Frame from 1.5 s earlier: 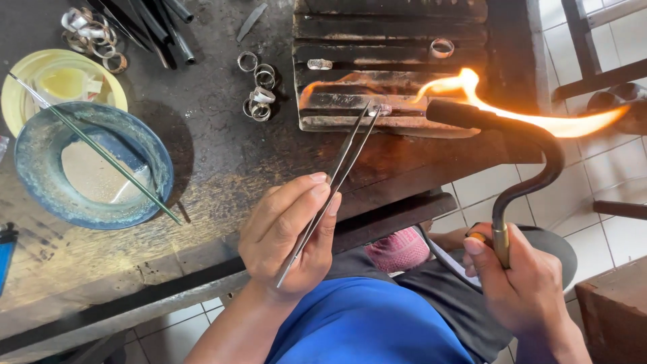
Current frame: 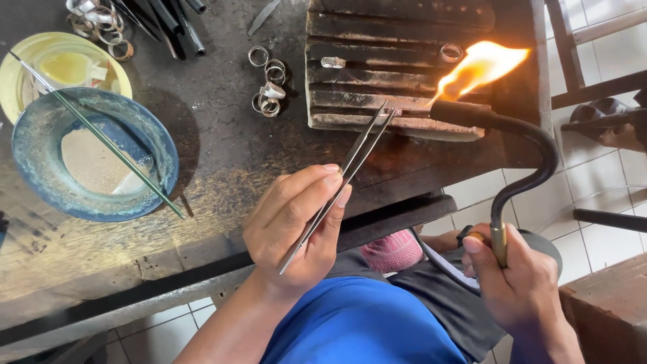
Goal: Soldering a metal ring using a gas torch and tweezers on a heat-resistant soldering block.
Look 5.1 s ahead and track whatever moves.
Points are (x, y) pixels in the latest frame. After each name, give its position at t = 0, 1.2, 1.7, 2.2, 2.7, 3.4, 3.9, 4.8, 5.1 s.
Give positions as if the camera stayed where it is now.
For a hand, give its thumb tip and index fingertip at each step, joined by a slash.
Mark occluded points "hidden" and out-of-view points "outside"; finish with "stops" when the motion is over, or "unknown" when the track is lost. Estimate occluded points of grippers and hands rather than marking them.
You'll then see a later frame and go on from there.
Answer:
metal tweezers: (338, 188) (317, 157) (333, 46) (386, 57) (318, 177) (327, 145) (330, 116) (318, 165) (325, 163)
gas torch with curved black neck: (549, 162) (588, 163) (614, 156) (626, 159) (588, 160) (592, 161) (581, 162) (562, 147) (553, 148)
silver ring: (391, 111) (396, 106) (388, 88) (397, 106) (390, 101) (391, 91) (392, 90) (386, 88) (386, 88)
left hand: (345, 192)/(337, 182) (324, 158)/(319, 146) (362, 66)/(365, 81) (388, 110)/(401, 106) (332, 171)/(343, 167) (346, 142)/(355, 132) (355, 118)/(359, 104) (325, 168)/(315, 155) (333, 164)/(326, 152)
right hand: (475, 240)/(473, 242) (491, 237)/(490, 238) (506, 237)/(501, 241) (510, 237)/(503, 244) (491, 238)/(489, 241) (494, 238)/(490, 244) (493, 236)/(491, 244) (479, 226)/(480, 229) (475, 227)/(475, 228)

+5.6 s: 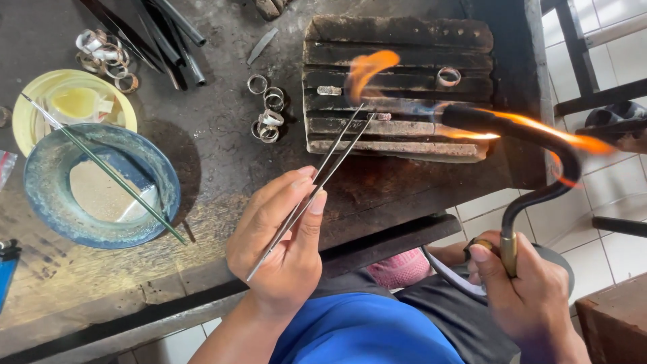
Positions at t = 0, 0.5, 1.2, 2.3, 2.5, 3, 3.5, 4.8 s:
metal tweezers: (310, 193) (308, 197) (331, 200) (330, 194) (330, 193) (330, 193) (329, 194) (342, 198)
gas torch with curved black neck: (571, 170) (606, 168) (553, 172) (556, 173) (555, 173) (554, 172) stops
left hand: (319, 197)/(307, 185) (317, 198)/(306, 189) (341, 199)/(333, 189) (338, 195)/(331, 184) (339, 195)/(329, 184) (337, 195)/(330, 185) (337, 195)/(329, 185) (350, 195)/(346, 184)

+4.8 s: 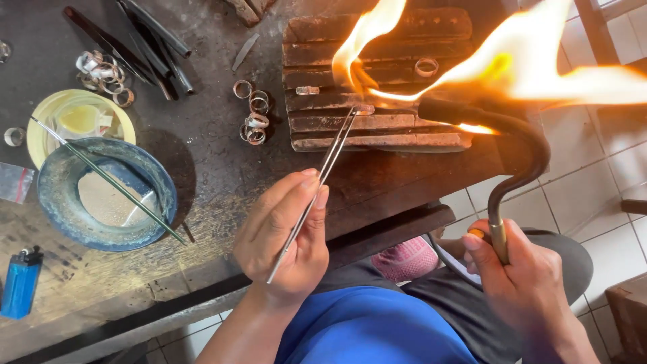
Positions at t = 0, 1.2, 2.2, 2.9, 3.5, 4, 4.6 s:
gas torch with curved black neck: (539, 157) (578, 154) (635, 161) (579, 163) (550, 162) (575, 162) (572, 161)
left hand: (321, 192)/(314, 182) (325, 210)/(313, 199) (323, 204)/(310, 195) (328, 200)/(316, 192) (334, 200)/(325, 192) (331, 201)/(318, 193) (319, 202)/(306, 192)
right hand: (474, 239)/(476, 241) (484, 241)/(487, 240) (492, 245)/(487, 246) (482, 247)/(484, 244) stops

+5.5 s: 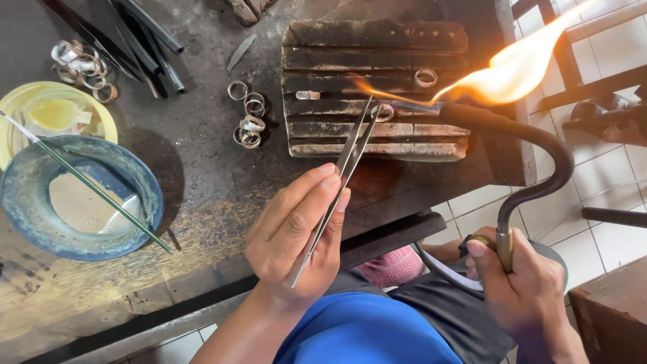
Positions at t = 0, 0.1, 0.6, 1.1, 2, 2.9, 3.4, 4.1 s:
gas torch with curved black neck: (563, 165) (568, 164) (627, 157) (601, 179) (588, 182) (602, 177) (593, 179) (612, 169)
left hand: (344, 195)/(336, 182) (339, 196)/(330, 183) (340, 213)/(332, 194) (338, 211)/(330, 195) stops
right hand: (479, 244)/(479, 243) (481, 244)/(480, 244) (550, 242)/(552, 233) (545, 250)/(554, 251) (535, 259)/(545, 262) (535, 251)/(546, 263) (533, 257)/(543, 260) (536, 250)/(547, 254)

